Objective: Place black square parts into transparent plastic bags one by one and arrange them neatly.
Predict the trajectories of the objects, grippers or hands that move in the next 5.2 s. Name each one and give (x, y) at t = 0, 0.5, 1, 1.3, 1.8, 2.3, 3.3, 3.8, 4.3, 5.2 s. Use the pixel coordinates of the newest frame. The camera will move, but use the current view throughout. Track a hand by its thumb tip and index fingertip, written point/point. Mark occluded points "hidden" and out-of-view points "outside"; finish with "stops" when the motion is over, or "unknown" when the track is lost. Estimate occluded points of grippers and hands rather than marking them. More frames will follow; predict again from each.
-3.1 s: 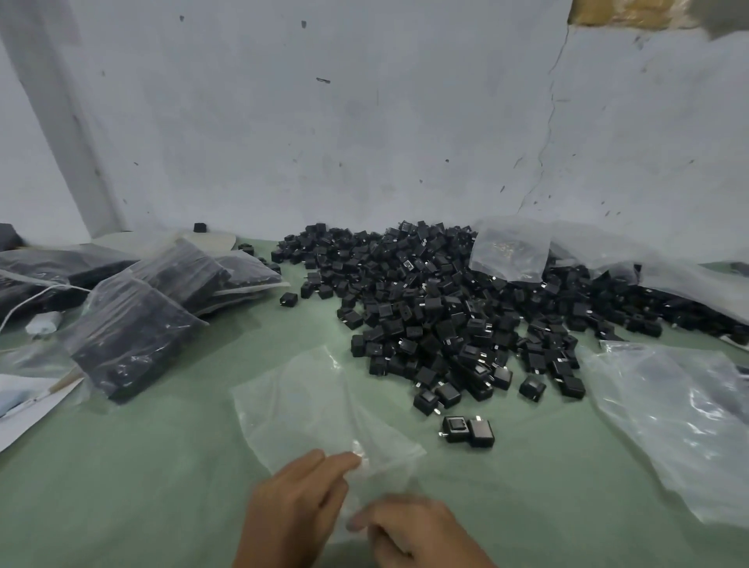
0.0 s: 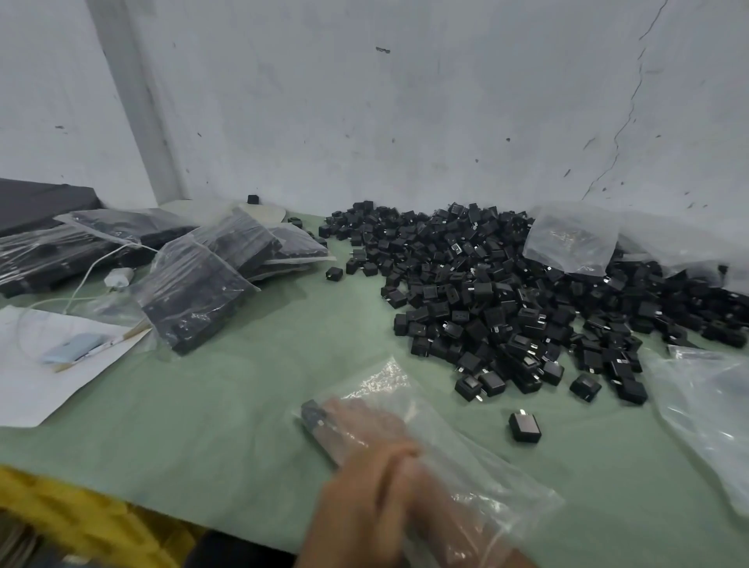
clear zip plastic bag: hidden (430, 465) (425, 469) (421, 468) (421, 472) (417, 454) (459, 444) (456, 426) (461, 432) (466, 450)
black square part: hidden (320, 415) (316, 419) (316, 417) (317, 413) (320, 412) (356, 406) (348, 420) hidden hidden
black square part: (524, 427) (524, 427) (524, 427) (524, 427) (600, 467) (449, 501) (415, 406) (400, 401) (392, 393) (376, 408)

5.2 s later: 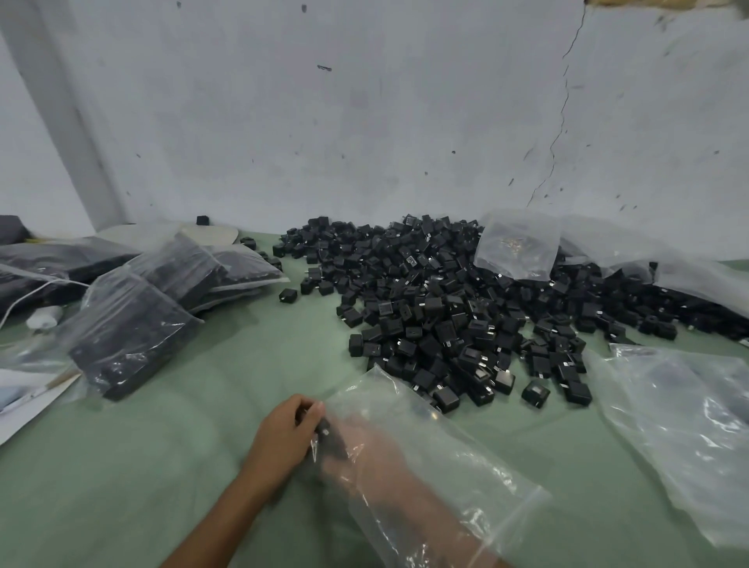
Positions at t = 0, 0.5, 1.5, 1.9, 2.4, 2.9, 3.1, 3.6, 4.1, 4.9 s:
black square part: (481, 392) (481, 392) (481, 392) (480, 392) (584, 493) (401, 469) (360, 436) (335, 422) (330, 423) (329, 422)
right hand: (323, 451)/(324, 426) (316, 436)/(321, 435) outside (473, 347)/(483, 347) (585, 508)/(570, 479) (404, 479)/(394, 463) (367, 443)/(358, 423) (349, 428)/(349, 427) (347, 426)/(340, 432) (550, 474)/(536, 461)

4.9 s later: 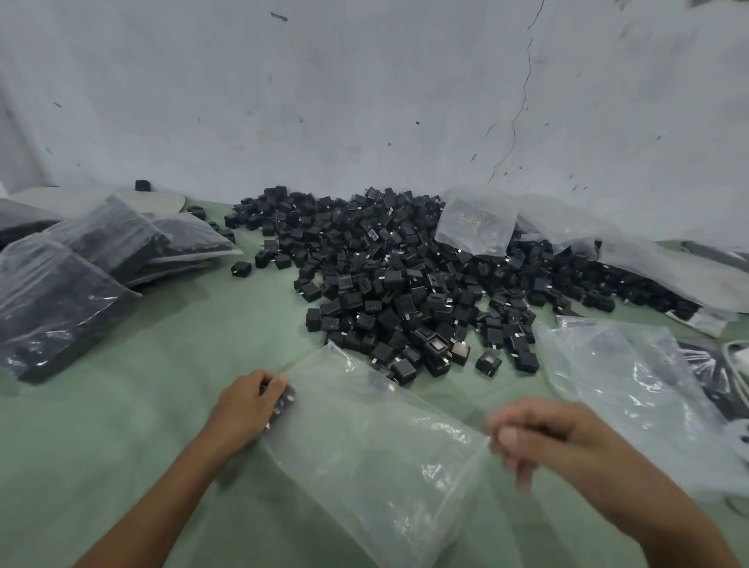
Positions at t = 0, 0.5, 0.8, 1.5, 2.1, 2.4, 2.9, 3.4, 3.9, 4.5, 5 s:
black square part: hidden (448, 341) (475, 346) (375, 439) (311, 381) (300, 381) (300, 383) (292, 387) stops
black square part: (403, 370) (403, 370) (403, 370) (403, 370) (403, 370) (403, 370) (403, 370) (403, 370) (403, 370) (413, 377) (498, 535)
left hand: (281, 374)/(284, 397) (281, 374)/(285, 397) (282, 373)/(285, 398) (282, 372)/(284, 395) (281, 373)/(282, 393) (281, 372)/(279, 391) (280, 367)/(284, 385) (296, 364)/(289, 377) stops
right hand: (498, 436)/(485, 425) (430, 336)/(444, 347) (459, 337)/(466, 340) (384, 448)/(368, 428) (318, 388)/(301, 379) (304, 388)/(296, 377) (319, 403)/(289, 387) (309, 411)/(310, 371) (504, 416)/(489, 407) (408, 389)/(413, 373) (496, 557)/(479, 516)

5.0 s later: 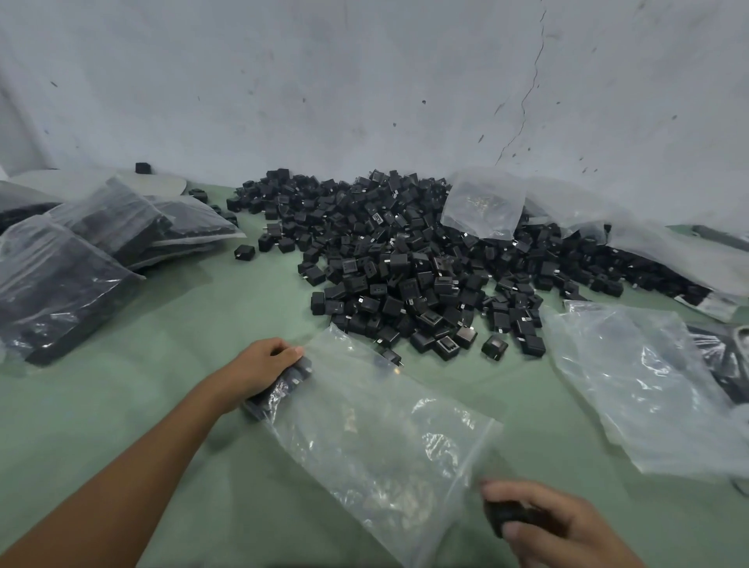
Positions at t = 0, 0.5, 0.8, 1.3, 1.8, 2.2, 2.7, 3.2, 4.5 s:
black square part: (506, 516) (348, 385) (328, 361) (314, 357) (313, 360) (310, 359) (310, 359) (312, 366) (306, 366)
black square part: (387, 357) (387, 357) (387, 357) (387, 357) (387, 357) (387, 357) (387, 357) (387, 357) (424, 337)
left hand: (299, 346)/(296, 362) (300, 347)/(298, 363) (300, 347)/(297, 363) (299, 347)/(299, 359) (311, 334)/(299, 362) (299, 344)/(291, 369) (301, 340)/(299, 359) (304, 339)/(308, 353) (305, 340)/(313, 357)
right hand: (503, 538)/(487, 498) (347, 389)/(338, 380) (322, 369)/(324, 352) (324, 360)/(313, 355) (319, 360)/(311, 367) (326, 359)/(323, 366) (324, 366)/(324, 370) (346, 383)/(324, 379) (428, 324)/(431, 327)

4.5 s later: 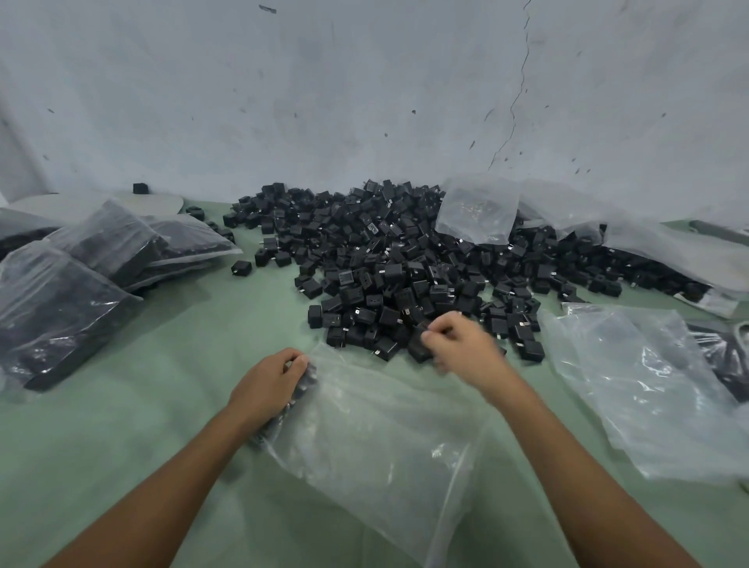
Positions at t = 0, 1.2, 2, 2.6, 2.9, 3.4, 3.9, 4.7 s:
clear zip plastic bag: (374, 445) (376, 440) (379, 439) (372, 436) (373, 439) (378, 444) (369, 465) (368, 461)
black square part: hidden hidden hidden (253, 432) (252, 435) (258, 445) stops
black square part: (420, 347) (324, 368) (311, 370) (316, 361) (314, 359) (317, 368) (318, 381) (320, 382)
left hand: (302, 354)/(311, 370) (304, 354)/(308, 371) (298, 349)/(309, 355) (296, 346)/(308, 359) (308, 343)/(312, 350) (312, 346)/(314, 356) (320, 358)/(309, 366) (321, 358)/(309, 359)
right hand: (423, 333)/(427, 336) (331, 375)/(319, 367) (304, 390)/(295, 373) (313, 375)/(315, 361) (335, 374)/(325, 360) (322, 375)/(319, 360) (360, 418)/(326, 386) (445, 358)/(448, 352)

